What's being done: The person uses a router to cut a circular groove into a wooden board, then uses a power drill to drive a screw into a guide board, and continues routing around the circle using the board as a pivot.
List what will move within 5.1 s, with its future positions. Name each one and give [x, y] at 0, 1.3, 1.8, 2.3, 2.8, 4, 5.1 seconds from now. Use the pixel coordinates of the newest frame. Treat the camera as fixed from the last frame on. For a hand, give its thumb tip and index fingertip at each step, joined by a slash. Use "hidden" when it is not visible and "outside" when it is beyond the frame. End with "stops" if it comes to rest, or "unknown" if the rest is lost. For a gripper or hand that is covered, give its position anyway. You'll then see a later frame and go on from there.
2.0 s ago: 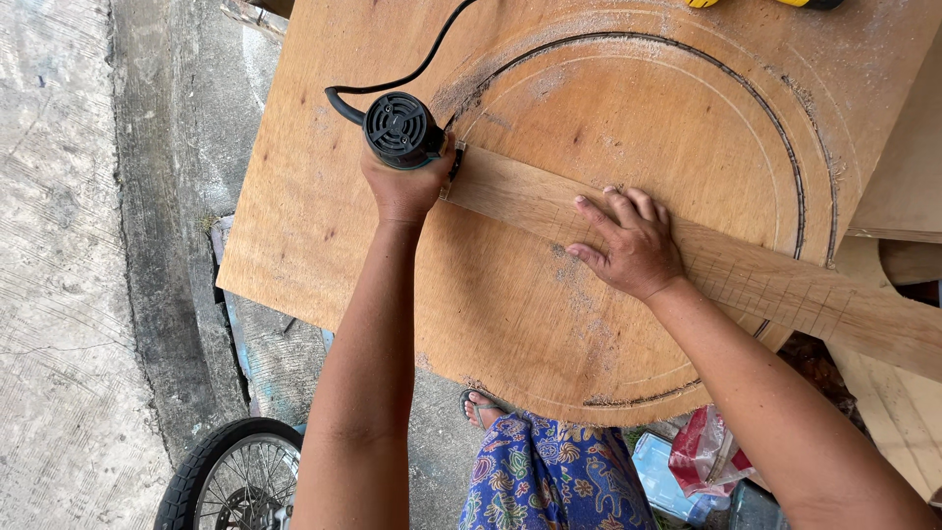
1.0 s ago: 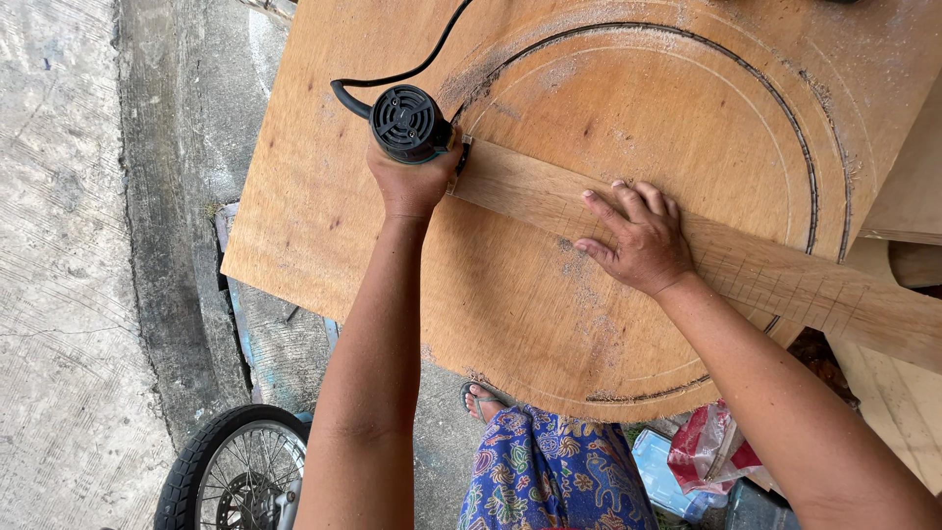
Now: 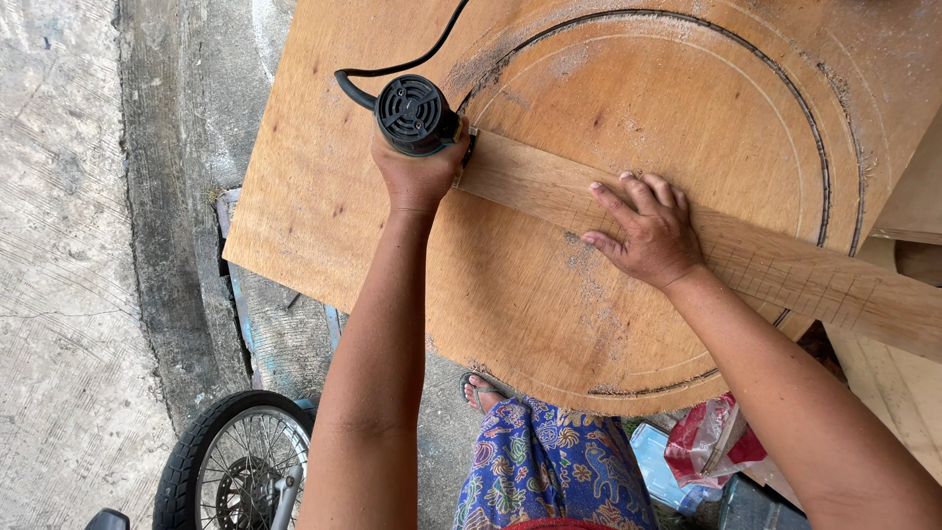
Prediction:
black corded trim router: [415, 116] [412, 123] [411, 125] [410, 126] [409, 129] [407, 136] [408, 141]
left hand: [468, 127]/[423, 111] [467, 135]/[420, 120] [463, 137]/[421, 123] [459, 128]/[426, 122] [458, 129]/[420, 121] [454, 135]/[425, 130] [453, 141]/[426, 137]

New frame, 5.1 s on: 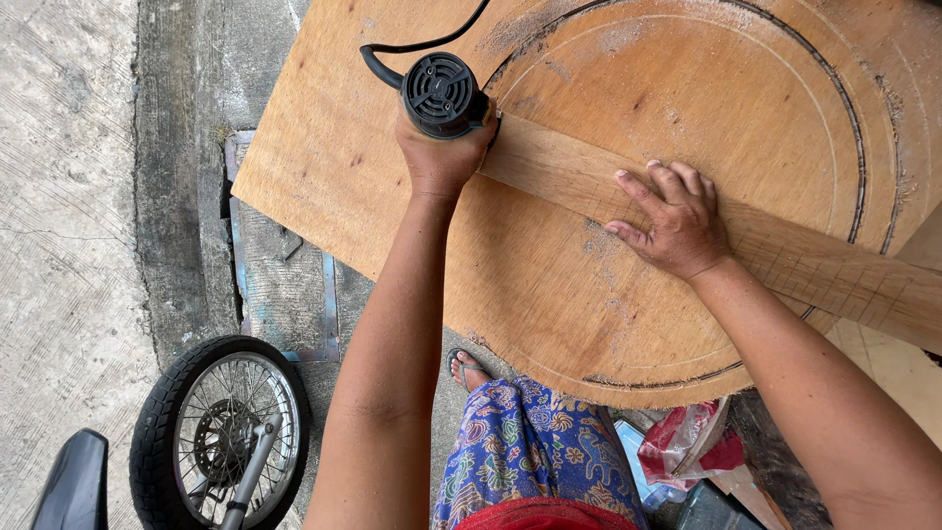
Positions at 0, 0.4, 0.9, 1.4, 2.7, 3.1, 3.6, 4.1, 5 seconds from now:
left hand: [490, 103]/[462, 95] [488, 102]/[454, 92] [489, 105]/[448, 90] [488, 107]/[450, 94] [486, 110]/[452, 99] [487, 113]/[457, 103] [487, 112]/[456, 105] [487, 116]/[448, 105] [487, 118]/[437, 103]

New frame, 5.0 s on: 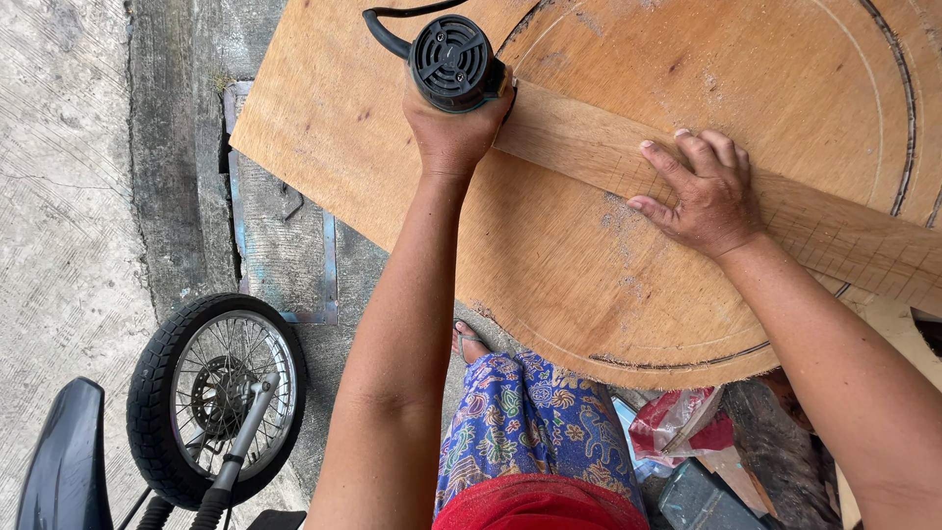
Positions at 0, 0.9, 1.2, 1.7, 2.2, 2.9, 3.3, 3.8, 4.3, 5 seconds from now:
black corded trim router: [453, 63] [445, 73] [437, 78] [451, 56] outside [450, 64] [442, 80] [468, 42] [468, 51] [459, 80]
long wooden guide board: [755, 213] [772, 215] [771, 216] [764, 217] [760, 227] [767, 213] [765, 208] [751, 213] [738, 202] [726, 193]
left hand: [508, 72]/[454, 52] [503, 80]/[458, 69] [494, 77]/[439, 68] [505, 58]/[458, 31] [542, 13]/outside [510, 76]/[463, 44] [500, 84]/[456, 52] [523, 61]/[479, 35] [515, 84]/[493, 56] [508, 98]/[483, 76]
right hand: [630, 203]/[646, 151] [636, 202]/[647, 147] [632, 200]/[643, 146] [629, 197]/[648, 141] [626, 187]/[657, 136] [632, 193]/[647, 142] [629, 197]/[642, 143] [623, 192]/[649, 141] [575, 167]/[616, 110] [524, 169]/[578, 97]

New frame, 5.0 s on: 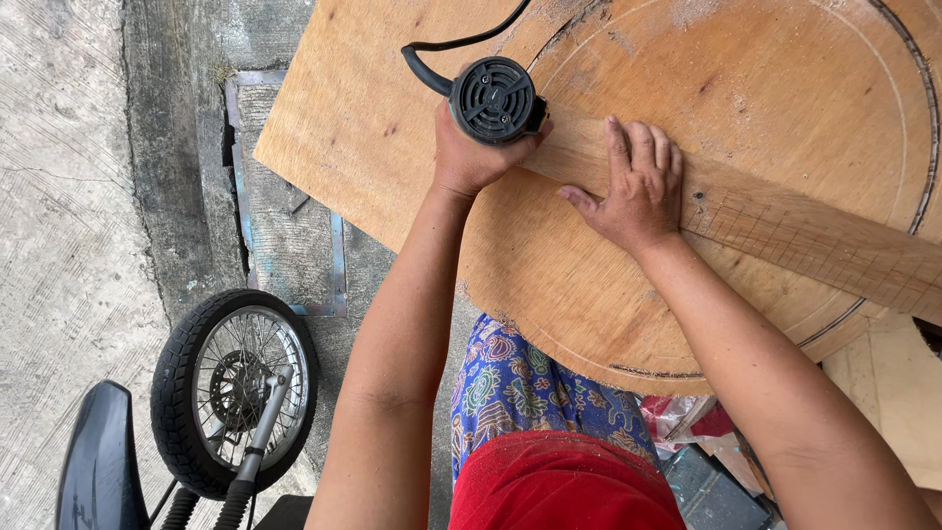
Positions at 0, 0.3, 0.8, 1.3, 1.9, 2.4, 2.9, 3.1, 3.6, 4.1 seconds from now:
black corded trim router: [496, 103] [493, 105] [494, 108] [493, 111] [492, 116] [492, 118] [490, 122] stops
left hand: [544, 122]/[519, 99] [546, 123]/[535, 105] [544, 135]/[513, 103] [546, 137]/[511, 102] [544, 138]/[506, 102] [543, 142]/[503, 104] [543, 143]/[504, 107] [543, 140]/[504, 105] [547, 141]/[499, 100] [542, 140]/[496, 101]

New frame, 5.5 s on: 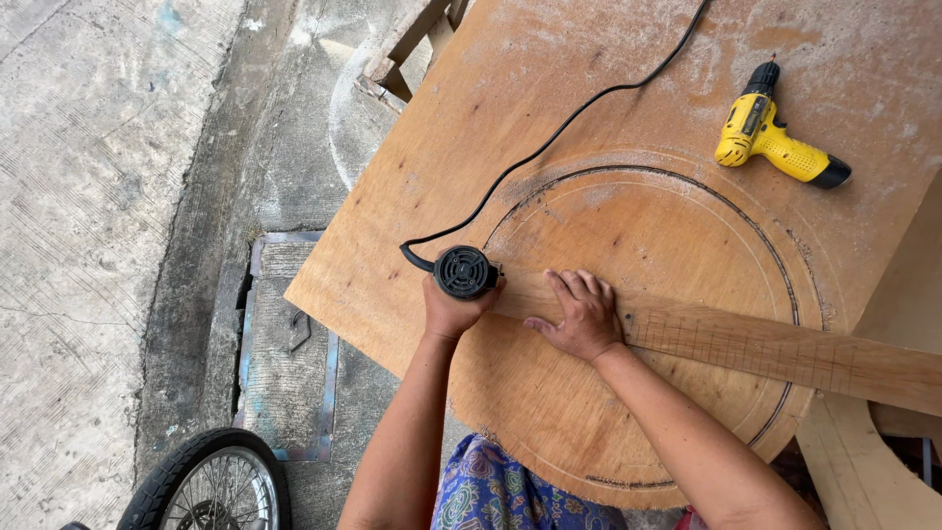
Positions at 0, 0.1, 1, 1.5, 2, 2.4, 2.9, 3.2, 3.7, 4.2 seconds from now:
long wooden guide board: [709, 337] [709, 338] [709, 333] [706, 331] [698, 329] [693, 329] stops
left hand: [499, 286]/[468, 262] [499, 286]/[468, 261] [498, 292]/[471, 265] [500, 294]/[473, 266] [502, 293]/[472, 268] [503, 294]/[473, 277] [502, 297]/[472, 278] [502, 300]/[470, 278] stops

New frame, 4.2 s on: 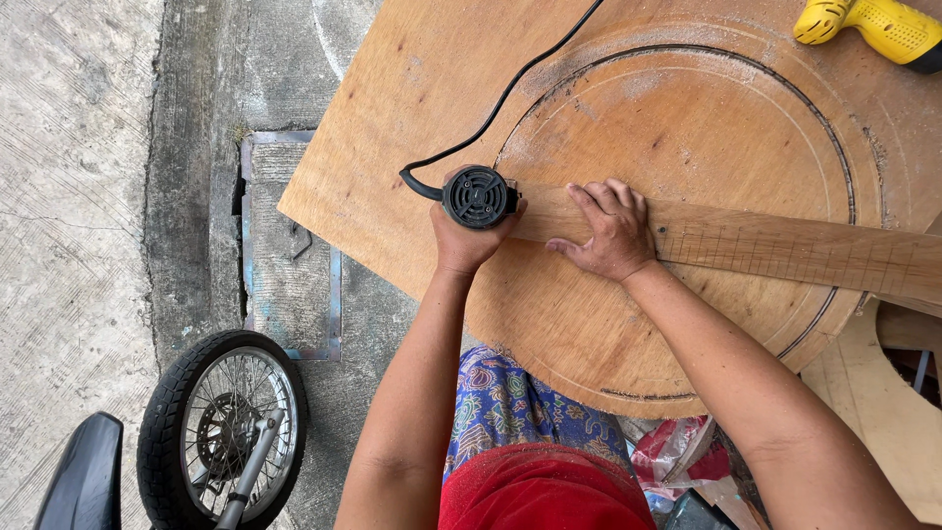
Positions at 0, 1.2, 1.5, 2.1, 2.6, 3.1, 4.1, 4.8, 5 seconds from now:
left hand: [519, 214]/[485, 182] [520, 218]/[485, 185] [522, 217]/[486, 186] [522, 223]/[485, 190] [523, 221]/[487, 194] [524, 222]/[487, 196] [521, 222]/[482, 195] [394, 267]/[408, 271] [401, 262]/[408, 269]
right hand: [548, 247]/[569, 188] [547, 248]/[569, 190] [549, 249]/[570, 191] [549, 251]/[568, 192] [551, 251]/[568, 194] [551, 251]/[569, 193] [550, 255]/[568, 193] [474, 252]/[482, 185] [470, 236]/[475, 180]

